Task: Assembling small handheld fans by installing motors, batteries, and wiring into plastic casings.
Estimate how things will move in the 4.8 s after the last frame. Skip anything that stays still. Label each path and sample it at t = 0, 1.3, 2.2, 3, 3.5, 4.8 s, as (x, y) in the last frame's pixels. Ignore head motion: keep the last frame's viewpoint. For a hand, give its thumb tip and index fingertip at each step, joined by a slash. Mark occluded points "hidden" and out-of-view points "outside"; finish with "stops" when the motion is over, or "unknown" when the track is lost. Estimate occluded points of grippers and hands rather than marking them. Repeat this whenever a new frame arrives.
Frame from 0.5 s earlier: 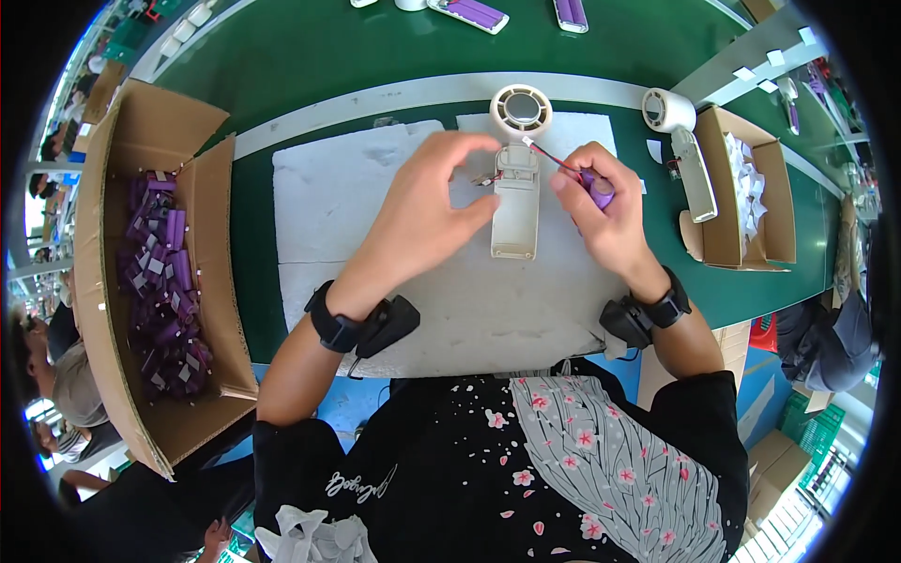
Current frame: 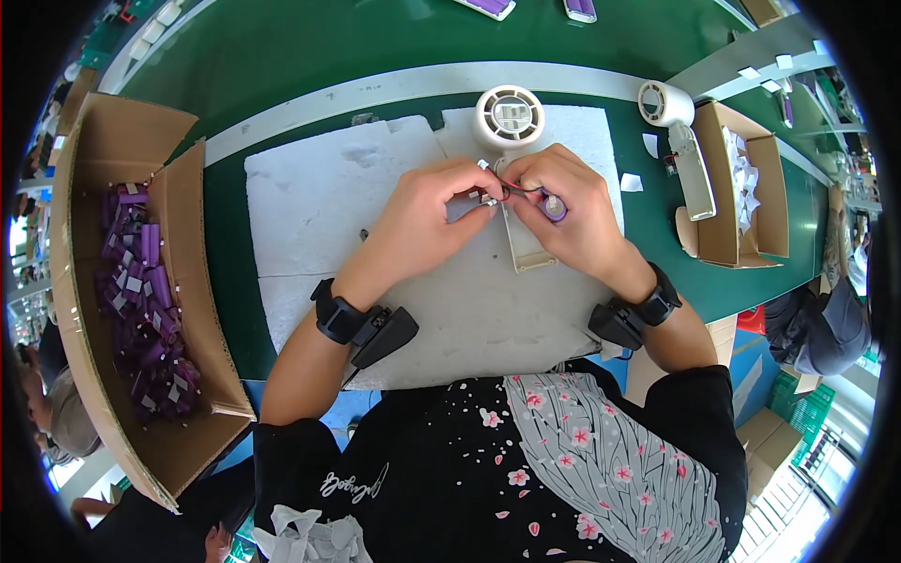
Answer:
white handheld fan casing: (518, 179) (518, 179) (518, 179) (518, 179) (518, 179) (501, 186)
small green circuit board: (486, 196) (474, 200) (483, 188) (481, 194) (496, 188) (502, 186)
left hand: (494, 209)/(495, 192) (478, 219)/(485, 207) (482, 206)/(496, 192) (476, 214)/(492, 181) (485, 211)/(496, 172) (492, 212)/(498, 172)
right hand: (514, 200)/(537, 195) (507, 220)/(511, 206) (502, 210)/(498, 197) (508, 215)/(508, 211) (503, 207)/(506, 169) (508, 198)/(513, 172)

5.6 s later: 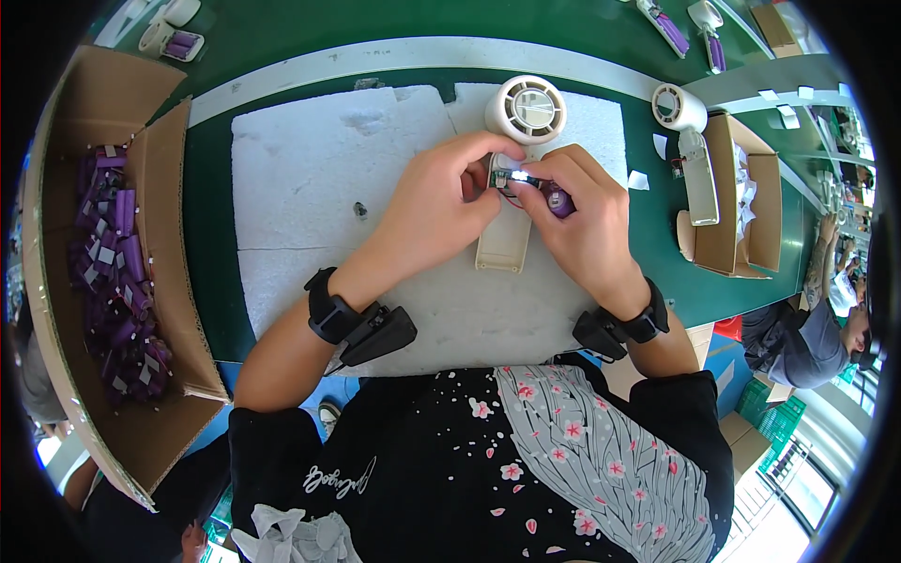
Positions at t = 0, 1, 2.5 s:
white handheld fan casing: (512, 169) (514, 168) (494, 153)
purple battery with wires: (559, 201) (560, 205) (532, 175)
small green circuit board: (511, 176) (506, 177) (493, 160)
left hand: (489, 198)/(513, 158) (495, 195)/(509, 156) (477, 175)/(499, 143)
right hand: (520, 188)/(529, 170) (522, 185)/(526, 164) (559, 200)/(554, 181)

